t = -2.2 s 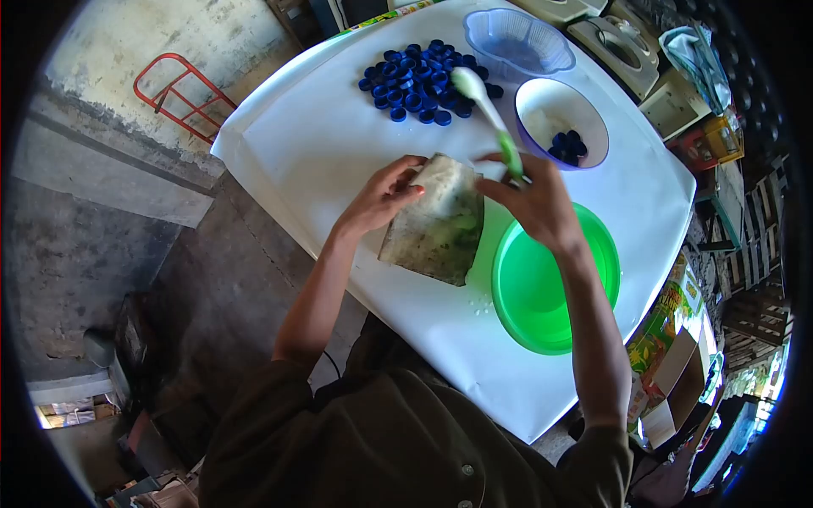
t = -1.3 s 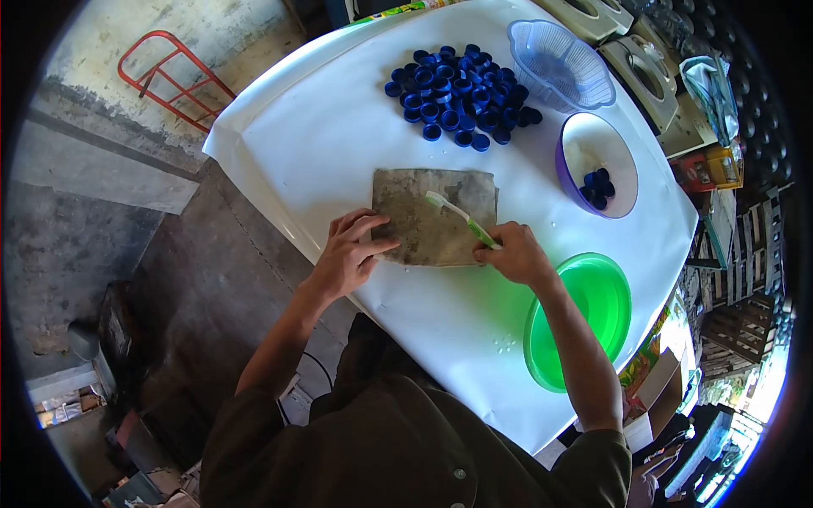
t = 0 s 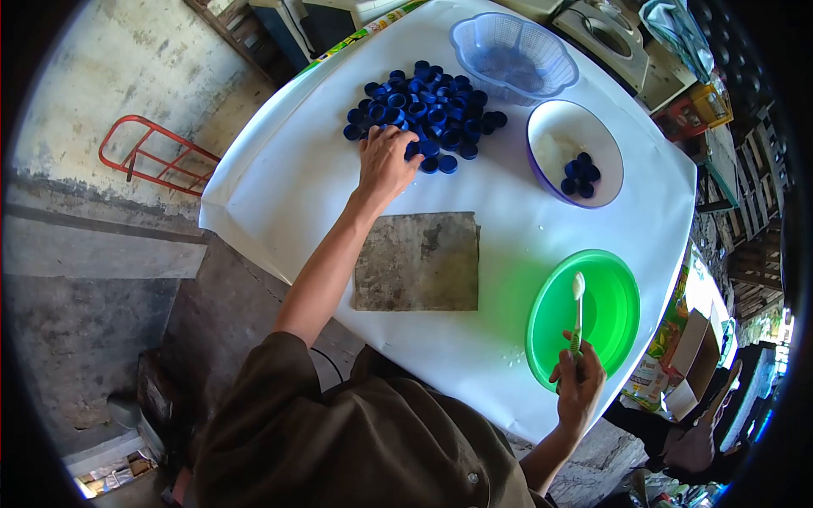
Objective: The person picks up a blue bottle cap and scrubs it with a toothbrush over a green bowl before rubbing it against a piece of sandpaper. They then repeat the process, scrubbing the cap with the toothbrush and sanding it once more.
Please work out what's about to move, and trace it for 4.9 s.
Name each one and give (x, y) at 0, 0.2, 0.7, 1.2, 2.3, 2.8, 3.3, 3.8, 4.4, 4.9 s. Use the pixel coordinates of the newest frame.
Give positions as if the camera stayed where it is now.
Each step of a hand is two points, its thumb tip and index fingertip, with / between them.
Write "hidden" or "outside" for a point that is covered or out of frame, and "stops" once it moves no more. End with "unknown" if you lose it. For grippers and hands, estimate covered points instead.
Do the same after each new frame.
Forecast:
green and white toothbrush: (578, 325) (603, 335) (641, 352) (641, 359) (628, 347) (630, 343) (576, 324) (601, 321) (610, 330) (615, 335)
blue bottle cap: (412, 149) (408, 143) (585, 331) hidden (567, 328) (598, 303) (602, 292) (599, 288) (593, 293) (595, 299)
left hand: (416, 157)/(413, 140) (414, 150)/(416, 128) (580, 335)/(586, 324) (569, 323)/(570, 322) (557, 329)/(570, 321) (597, 311)/(605, 289) (600, 299)/(607, 272) (599, 295)/(602, 268) (600, 284)/(598, 283) (602, 295)/(602, 290)
right hand: (563, 349)/(566, 333) (590, 357)/(590, 343) (628, 370)/(628, 357) (629, 381)/(625, 366) (621, 369)/(612, 356) (620, 370)/(628, 356) (584, 340)/(582, 340) (600, 346)/(603, 336) (609, 359)/(614, 338) (613, 362)/(620, 340)

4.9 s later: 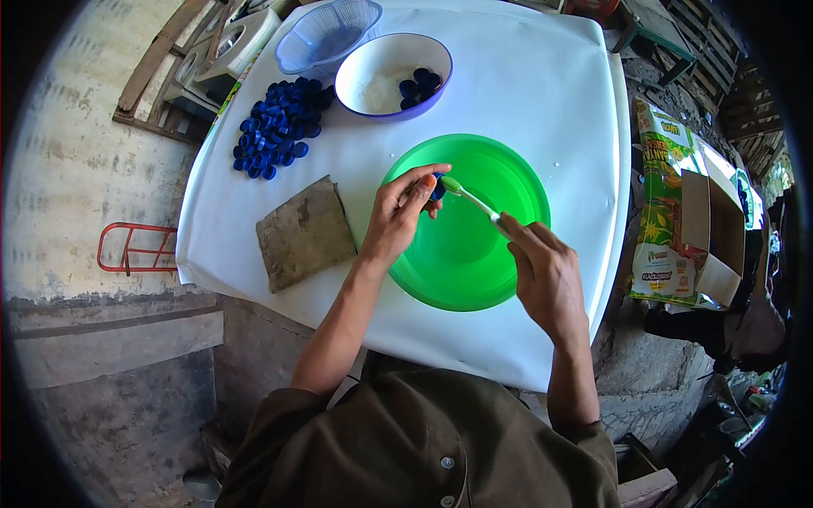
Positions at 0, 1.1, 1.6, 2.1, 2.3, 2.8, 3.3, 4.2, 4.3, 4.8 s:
green and white toothbrush: (492, 215) (489, 213) (476, 222) (480, 222) (481, 222) (490, 217) (476, 225) (477, 226) (491, 219) (479, 225)
left hand: (431, 177)/(448, 174) (427, 181)/(439, 168) (423, 185)/(431, 162) (426, 191)/(430, 162) (430, 197)/(435, 165) (432, 200)/(439, 169) (429, 189)/(435, 167) (425, 187)/(437, 165) (426, 188)/(439, 170) (424, 195)/(433, 166)
right hand: (513, 249)/(504, 219) (510, 246)/(503, 219) (491, 256)/(487, 227) (495, 257)/(491, 227) (494, 258)/(491, 229) (506, 251)/(505, 223) (495, 261)/(490, 233) (496, 264)/(492, 232) (505, 258)/(501, 226) (495, 265)/(491, 233)

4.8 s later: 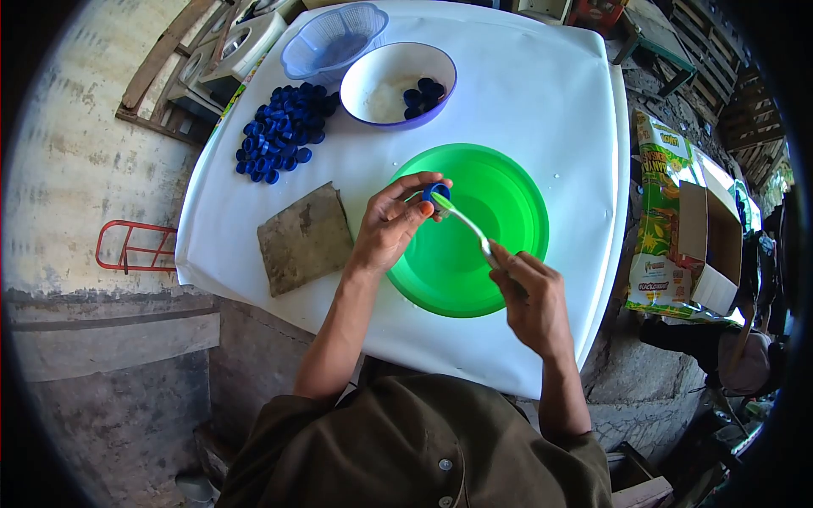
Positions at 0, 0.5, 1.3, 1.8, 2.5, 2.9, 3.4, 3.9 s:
green and white toothbrush: (480, 235) (480, 235) (490, 232) (487, 239) (472, 241) (489, 235) (501, 242) (497, 253)
blue bottle cap: (436, 197) (434, 197) (437, 199) (441, 202) (432, 199) (434, 208) (437, 194) (450, 229)
left hand: (427, 205)/(436, 176) (428, 215)/(430, 182) (433, 216)/(434, 184) (433, 223)/(434, 195) (428, 219)/(423, 189) (423, 203)/(438, 189) (439, 207)/(443, 186) (452, 235)/(457, 214)
right hand: (495, 274)/(492, 243) (495, 276)/(490, 243) (504, 272)/(501, 240) (499, 277)/(491, 260) (480, 288)/(477, 262) (511, 267)/(504, 235) (520, 275)/(515, 248) (513, 277)/(513, 268)

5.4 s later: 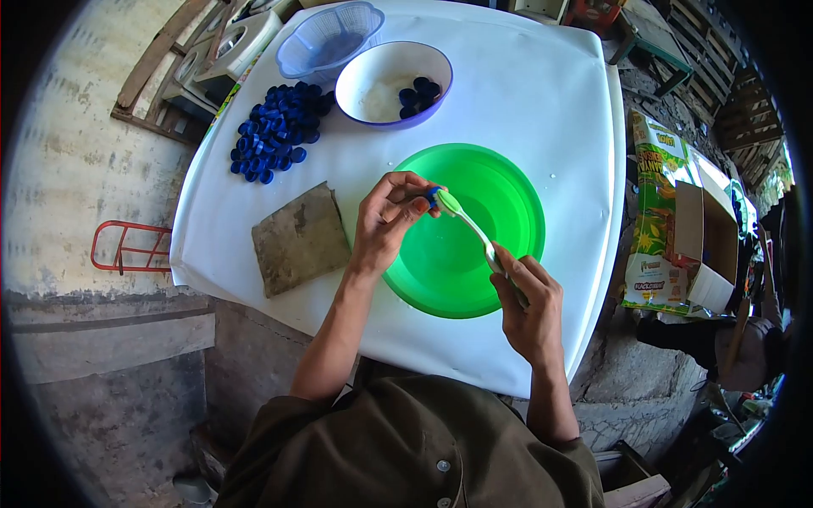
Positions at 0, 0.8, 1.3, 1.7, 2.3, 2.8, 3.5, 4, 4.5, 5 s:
green and white toothbrush: (485, 239) (479, 252) (478, 245) (476, 246) (473, 257) (466, 240) (481, 237) (471, 244) (473, 240) (464, 247)
blue bottle cap: (432, 198) (427, 207) (429, 210) (433, 214) (426, 211) (422, 207) (430, 202) (424, 196) (434, 208) (415, 198)
left hand: (428, 201)/(427, 183) (425, 214)/(431, 194) (422, 222)/(435, 196) (430, 230)/(438, 201) (438, 222)/(431, 203) (414, 196)/(435, 186) (429, 210)/(439, 183) (419, 205)/(429, 181) (432, 218)/(438, 192) (418, 210)/(421, 184)
right hand: (496, 277)/(496, 243) (487, 288)/(487, 252) (482, 286)/(484, 252) (483, 288)/(484, 251) (481, 296)/(480, 261) (475, 281)/(475, 248) (489, 277)/(489, 246) (480, 281)/(480, 248) (479, 282)/(480, 248) (473, 280)/(473, 245)

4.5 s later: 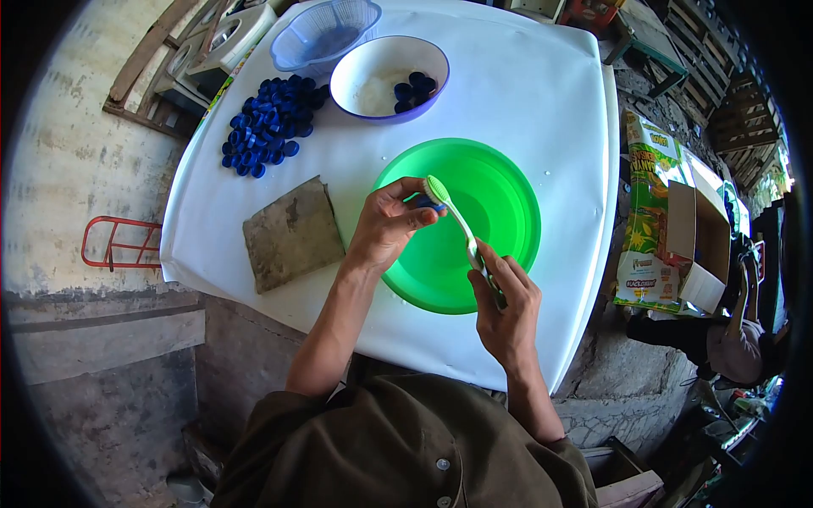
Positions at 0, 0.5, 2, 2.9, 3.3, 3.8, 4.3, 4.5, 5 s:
green and white toothbrush: (469, 235) (460, 242) (486, 239) (469, 231) (457, 232) (458, 229) (455, 234) (457, 238) (449, 242)
blue bottle cap: (431, 203) (411, 193) (415, 183) (418, 189) (409, 185) (421, 196) (414, 195) stops
left hand: (428, 213)/(434, 186) (414, 204)/(417, 179) (400, 176)/(419, 156) (402, 185)/(422, 173) (394, 181)/(407, 173) (415, 199)/(418, 188) (418, 202)/(413, 163) (421, 209)/(423, 177) (415, 210)/(413, 192)
right hand: (475, 277)/(476, 244) (469, 276)/(470, 240) (500, 276)/(497, 247) (473, 271)/(475, 239) (460, 274)/(463, 245) (460, 273)/(467, 245) (462, 277)/(463, 245) (462, 279)/(463, 248) (456, 281)/(456, 248)

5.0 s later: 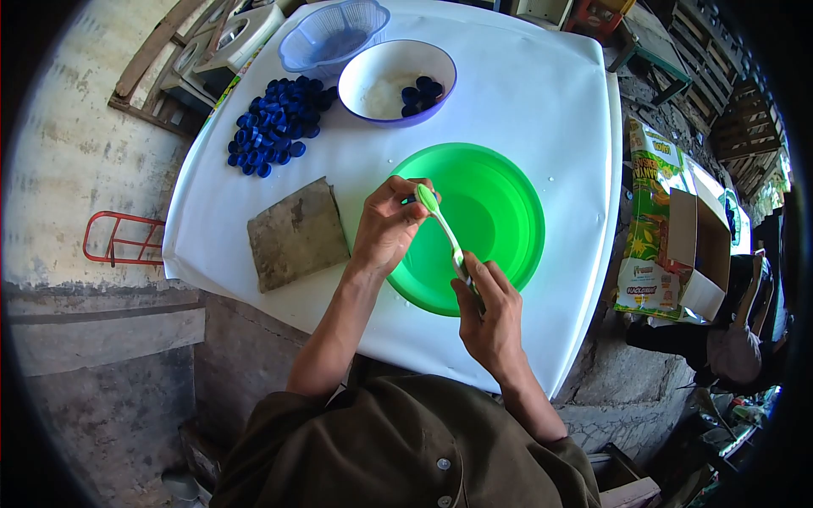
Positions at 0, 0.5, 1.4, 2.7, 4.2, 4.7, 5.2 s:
green and white toothbrush: (455, 245) (460, 234) (465, 243) (476, 265) (537, 244) (533, 244) (517, 241)
blue bottle cap: (417, 199) (429, 192) (423, 192) (433, 189) (458, 236) (324, 236) (297, 244)
left hand: (422, 213)/(420, 195) (415, 187)/(434, 168) (427, 204)/(412, 176) (412, 190)/(429, 168) (465, 245)/(465, 227) (339, 241)/(317, 222) (307, 248)/(299, 236)
right hand: (461, 284)/(461, 251) (460, 270)/(468, 243) (463, 284)/(467, 255) (478, 297)/(480, 264) (523, 283)/(531, 258) (520, 280)/(532, 259) (508, 276)/(517, 260)

